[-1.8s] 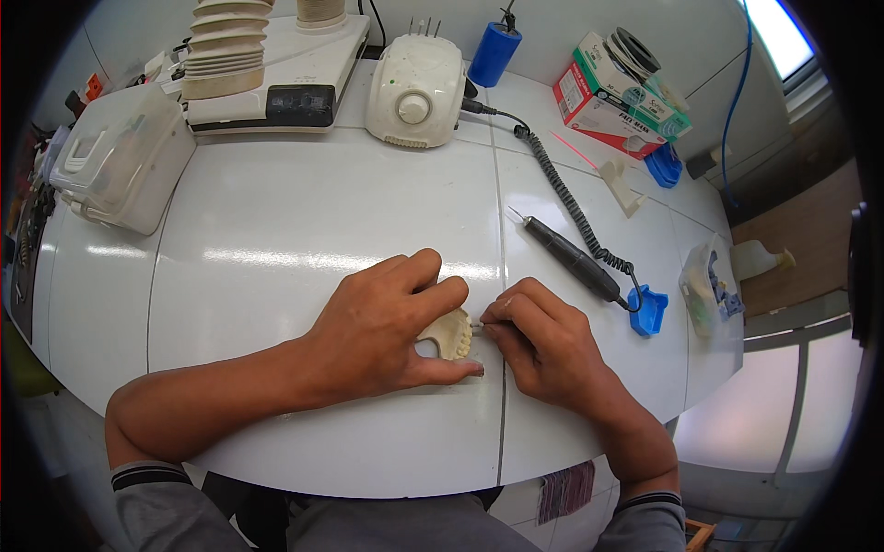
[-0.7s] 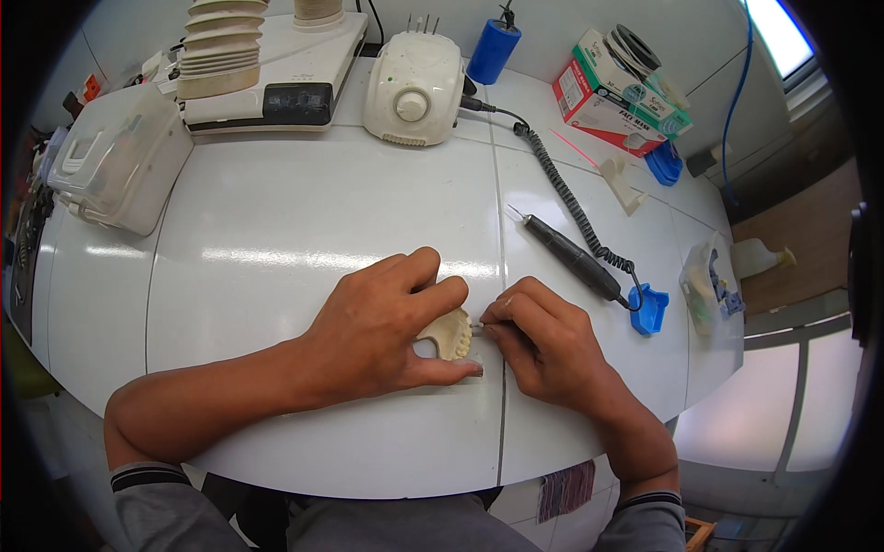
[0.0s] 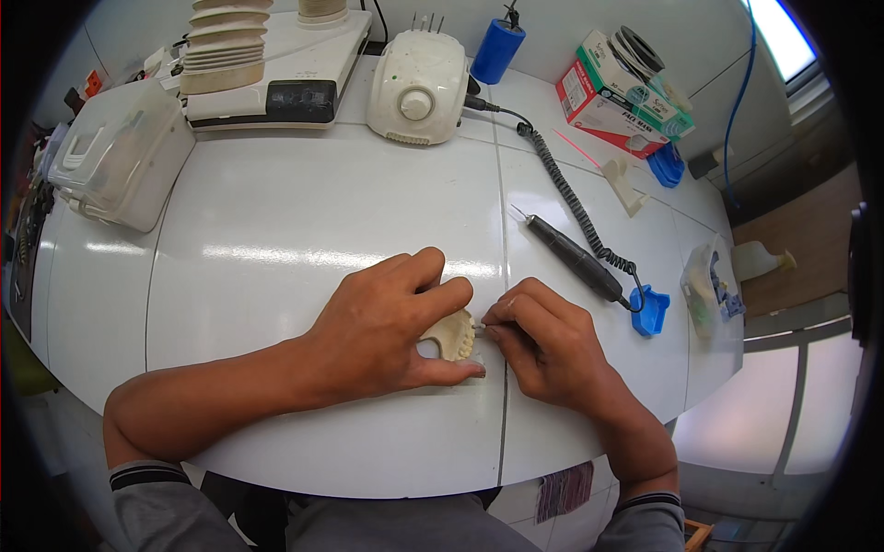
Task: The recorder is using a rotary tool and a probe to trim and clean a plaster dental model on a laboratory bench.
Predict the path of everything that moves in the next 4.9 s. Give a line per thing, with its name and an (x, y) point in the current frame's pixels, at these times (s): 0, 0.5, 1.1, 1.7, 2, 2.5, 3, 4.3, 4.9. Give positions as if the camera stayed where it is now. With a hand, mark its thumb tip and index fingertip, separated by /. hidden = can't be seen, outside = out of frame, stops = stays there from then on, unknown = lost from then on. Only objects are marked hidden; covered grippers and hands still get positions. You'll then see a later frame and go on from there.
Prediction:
plaster dental model: (452, 335) (450, 335) (451, 336) (446, 327) (442, 319) (432, 314) (432, 315) (431, 321) (436, 330)
small metal probe blade: (481, 327) (479, 327) (481, 328) (508, 313) (521, 300) (515, 294) (512, 297) (506, 308) (470, 319)
left hand: (467, 375)/(450, 308) (467, 375)/(448, 308) (467, 377)/(452, 308) (453, 362)/(452, 296) (447, 358)/(453, 288) (434, 350)/(444, 286) (432, 352)/(443, 286) (435, 364)/(450, 292) (448, 381)/(447, 303)
right hand: (493, 331)/(492, 320) (493, 332)/(493, 321) (492, 332)/(492, 321) (516, 319)/(520, 312) (529, 306)/(534, 299) (529, 304)/(532, 295) (526, 309)/(530, 299) (520, 317)/(519, 308) (487, 333)/(487, 318)

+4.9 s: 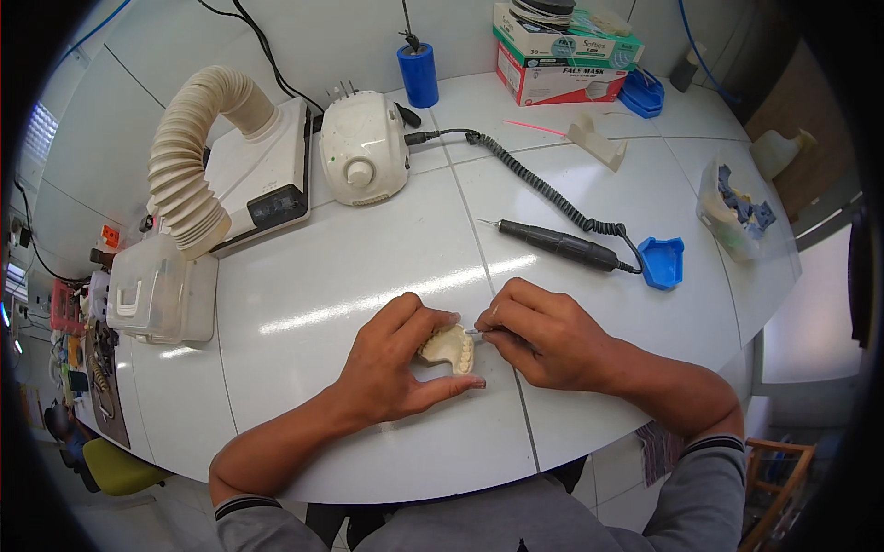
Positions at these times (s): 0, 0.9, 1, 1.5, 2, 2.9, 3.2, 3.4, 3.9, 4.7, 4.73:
plaster dental model: (450, 348) (450, 347) (450, 347) (451, 348) (452, 349) (453, 350) (449, 351) (443, 351) (441, 351) (431, 306) (432, 306)
small metal probe blade: (474, 331) (475, 331) (475, 332) (475, 333) (475, 333) (482, 334) (488, 323) (491, 324) (491, 325) (501, 302) (500, 303)
left hand: (474, 387)/(452, 323) (475, 387)/(451, 324) (475, 386)/(451, 324) (475, 389)/(453, 323) (475, 390)/(453, 324) (475, 392)/(453, 324) (473, 392)/(448, 328) (471, 390)/(446, 326) (466, 386)/(444, 326) (455, 341)/(431, 278) (454, 339)/(431, 276)
right hand: (494, 339)/(487, 327) (493, 339)/(491, 327) (493, 340)/(491, 328) (494, 339)/(492, 329) (495, 339)/(493, 330) (500, 337)/(497, 329) (505, 332)/(503, 322) (509, 331)/(508, 322) (506, 329)/(503, 321) (509, 307)/(508, 294) (510, 306)/(507, 292)

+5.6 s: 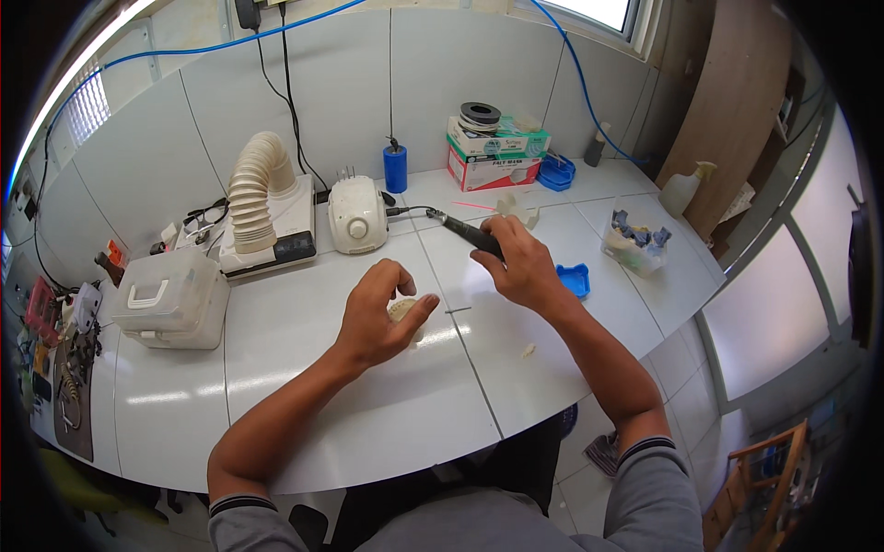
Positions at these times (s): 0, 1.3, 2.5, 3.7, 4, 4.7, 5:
plaster dental model: (403, 313) (428, 298) stops
black rotary handpiece with coiled cord: (486, 244) (508, 252) (527, 248) (508, 269) stops
thin metal rotary bur: (432, 213) (453, 228) hidden (449, 270) stops
left hand: (432, 302)/(406, 293) (475, 247)/(419, 231) (422, 270)/(404, 259) (432, 274)/(422, 265) (432, 275)/(421, 266) (441, 276)/(430, 265) (441, 278)/(431, 266)
right hand: (474, 256)/(486, 231) (496, 260)/(504, 261) (524, 257)/(525, 256) (505, 280)/(511, 275) stops

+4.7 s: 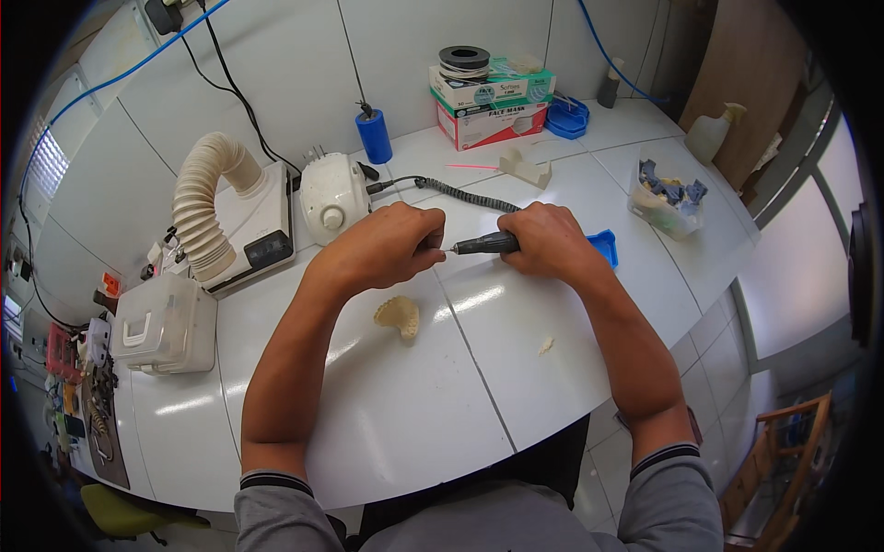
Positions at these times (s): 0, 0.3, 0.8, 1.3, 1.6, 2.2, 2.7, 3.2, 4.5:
black rotary handpiece with coiled cord: (512, 243) (510, 244) (510, 245) (509, 245) (509, 245) (491, 251) (489, 258) (489, 261) (476, 247)
thin metal rotary bur: (446, 251) (446, 253) (438, 255) (437, 255) (437, 255) hidden hidden hidden (412, 247)
left hand: (437, 260)/(422, 249) (437, 263)/(423, 250) (432, 290)/(416, 243) (438, 267)/(425, 248) (436, 264)/(424, 251) (477, 276)/(457, 236) (478, 277)/(464, 257) (472, 268)/(461, 257) (421, 328)/(394, 284)
right hand: (512, 256)/(518, 248) (510, 258)/(517, 249) (508, 258)/(516, 250) (508, 258)/(515, 249) (510, 256)/(514, 249) (500, 259)/(505, 250) (492, 272)/(504, 264) (493, 263)/(500, 257) (447, 258)/(474, 258)

